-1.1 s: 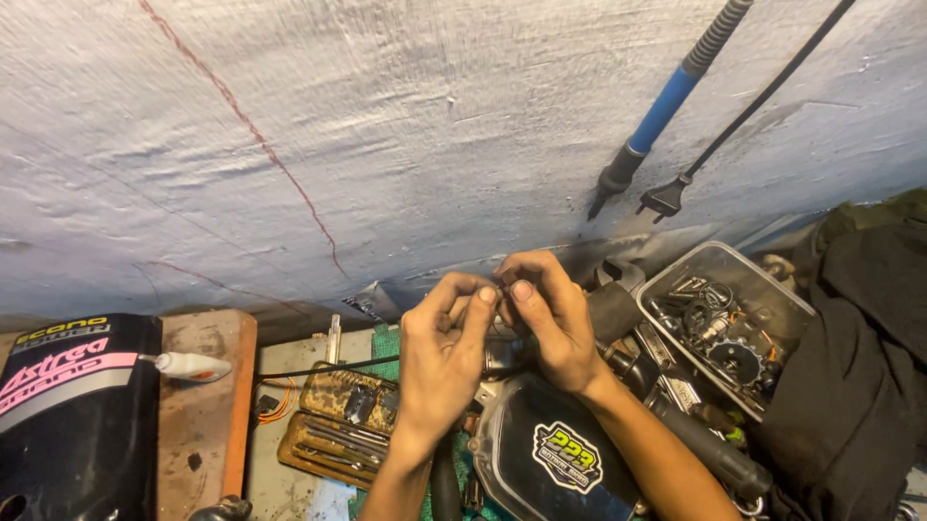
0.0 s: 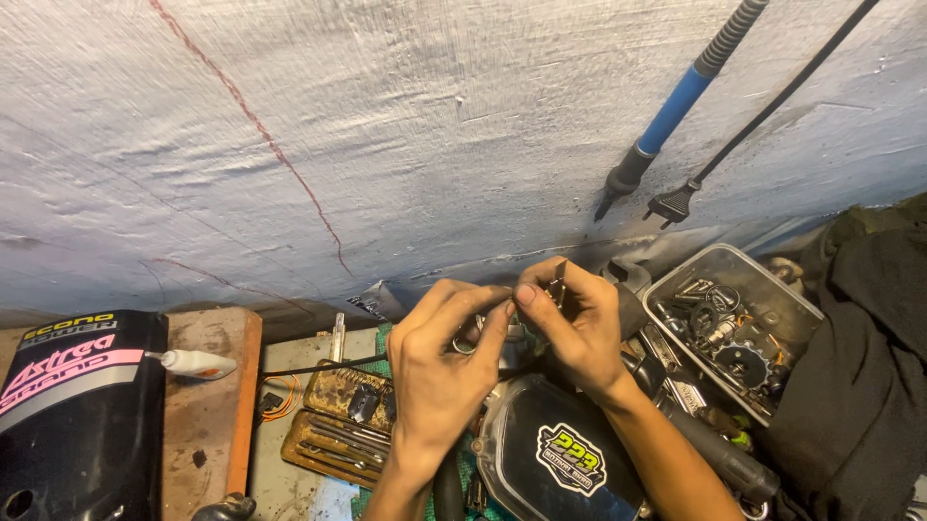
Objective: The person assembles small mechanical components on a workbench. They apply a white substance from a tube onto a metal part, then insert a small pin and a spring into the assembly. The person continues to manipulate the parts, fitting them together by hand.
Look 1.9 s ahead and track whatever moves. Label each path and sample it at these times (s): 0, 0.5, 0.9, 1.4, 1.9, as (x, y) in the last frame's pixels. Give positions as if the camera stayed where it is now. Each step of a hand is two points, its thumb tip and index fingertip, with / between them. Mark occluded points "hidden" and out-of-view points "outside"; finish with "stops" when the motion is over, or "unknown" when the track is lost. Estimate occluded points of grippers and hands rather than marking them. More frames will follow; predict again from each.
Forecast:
left hand: (504, 308)/(500, 289) (506, 304)/(498, 292) (498, 308)/(492, 302) (489, 309)/(484, 305) (491, 308)/(489, 300)
right hand: (523, 292)/(519, 294) (518, 299)/(520, 288) (518, 301)/(519, 297) (518, 313)/(529, 270) (512, 307)/(520, 276)

